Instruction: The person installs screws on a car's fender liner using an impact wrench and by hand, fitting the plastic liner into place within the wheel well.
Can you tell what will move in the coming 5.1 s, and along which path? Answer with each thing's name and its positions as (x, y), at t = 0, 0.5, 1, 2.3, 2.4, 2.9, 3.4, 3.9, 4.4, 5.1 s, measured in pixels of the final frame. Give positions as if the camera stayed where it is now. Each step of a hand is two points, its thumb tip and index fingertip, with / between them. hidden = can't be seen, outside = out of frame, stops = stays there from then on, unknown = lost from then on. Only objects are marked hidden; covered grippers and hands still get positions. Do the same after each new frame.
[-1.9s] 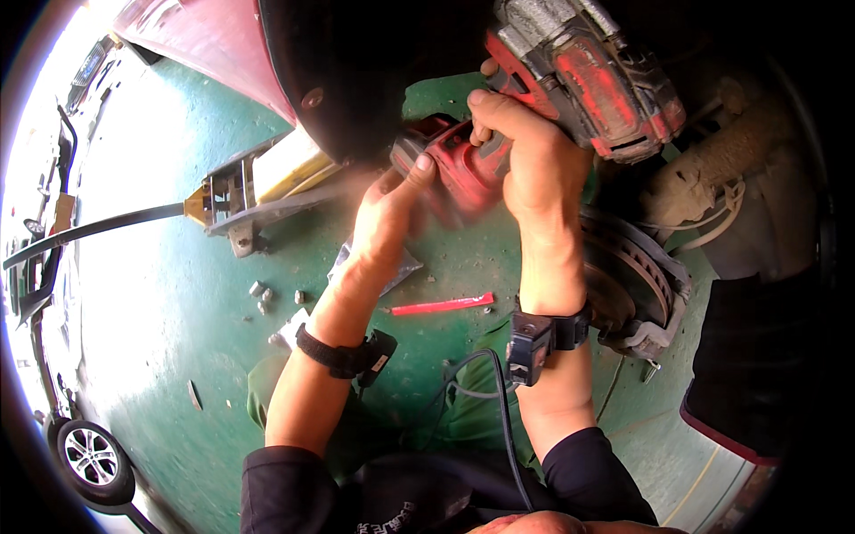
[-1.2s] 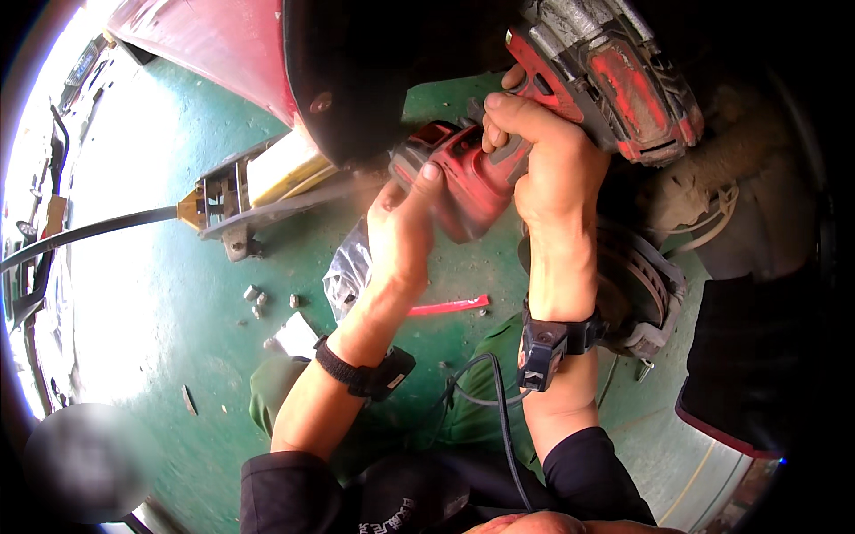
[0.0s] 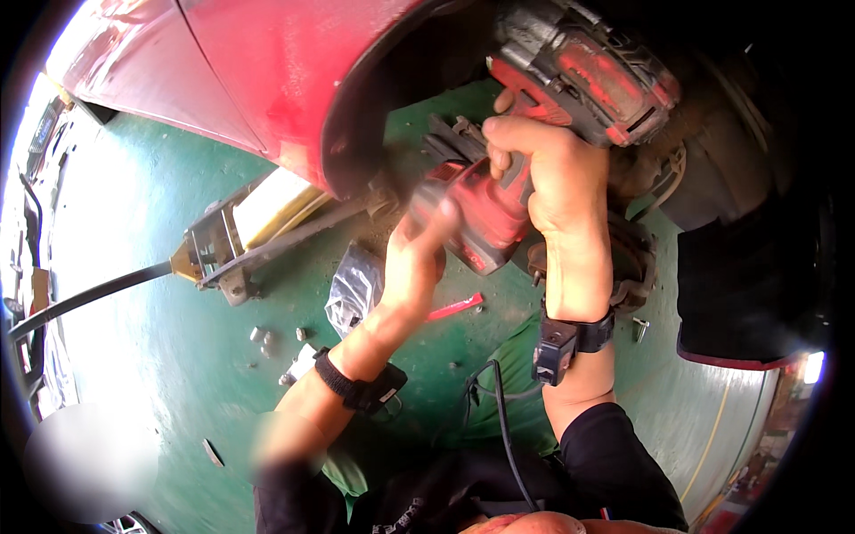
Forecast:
red cordless impact wrench: (541, 120) (541, 160) (545, 146) (431, 266) (438, 276) (456, 296) (440, 310) stops
left hand: (445, 199)/(454, 212) (396, 223)/(409, 212) (377, 174)/(380, 190) (326, 229)/(332, 224) (308, 234)/(316, 228) (327, 222)/(328, 222) (355, 208)/(361, 206) (349, 192)/(346, 207) (339, 144)/(273, 129) (315, 162)/(289, 139)
right hand: (497, 125)/(506, 108) (496, 158)/(502, 126) (504, 141)/(508, 111) (420, 250)/(415, 246) (429, 260)/(424, 258) (440, 295)/(444, 300) (358, 203)/(359, 208) (422, 12)/(416, 16) outside (367, 1)/outside

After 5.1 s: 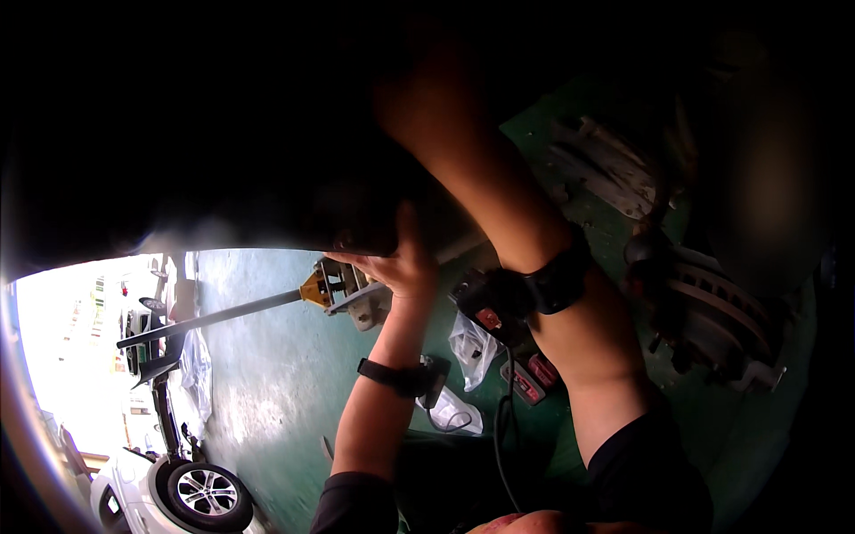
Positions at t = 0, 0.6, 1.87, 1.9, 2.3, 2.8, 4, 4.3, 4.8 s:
left hand: (405, 211)/(368, 195) (410, 213)/(352, 202) (410, 209)/(372, 197) (410, 211)/(373, 198) (407, 207)/(372, 194) (404, 203)/(356, 195) (409, 202)/(368, 194) (405, 202)/(358, 190) (410, 202)/(350, 194)
right hand: (355, 47)/(348, 15) (343, 34)/(349, 15) (331, 46)/(320, 22) (326, 48)/(316, 23) (321, 64)/(329, 50) (327, 32)/(334, 17) (337, 62)/(343, 33) (343, 45)/(351, 15) (351, 54)/(350, 27)

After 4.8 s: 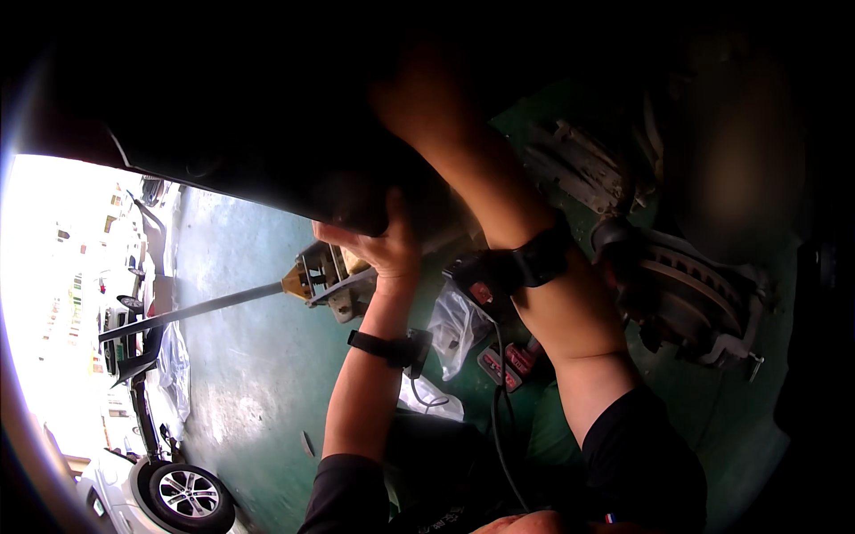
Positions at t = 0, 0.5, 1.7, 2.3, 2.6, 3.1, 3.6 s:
left hand: (394, 194)/(339, 184) (393, 190)/(343, 183) (398, 230)/(365, 209) (392, 234)/(360, 215) (391, 232)/(360, 214) (391, 209)/(356, 196) (368, 222)/(333, 220)
right hand: (355, 54)/(355, 30) (355, 41)/(369, 28) (325, 57)/(347, 35) (332, 62)/(349, 45) (333, 62)/(349, 54) (409, 57)/(426, 48) (419, 25)/(431, 26)

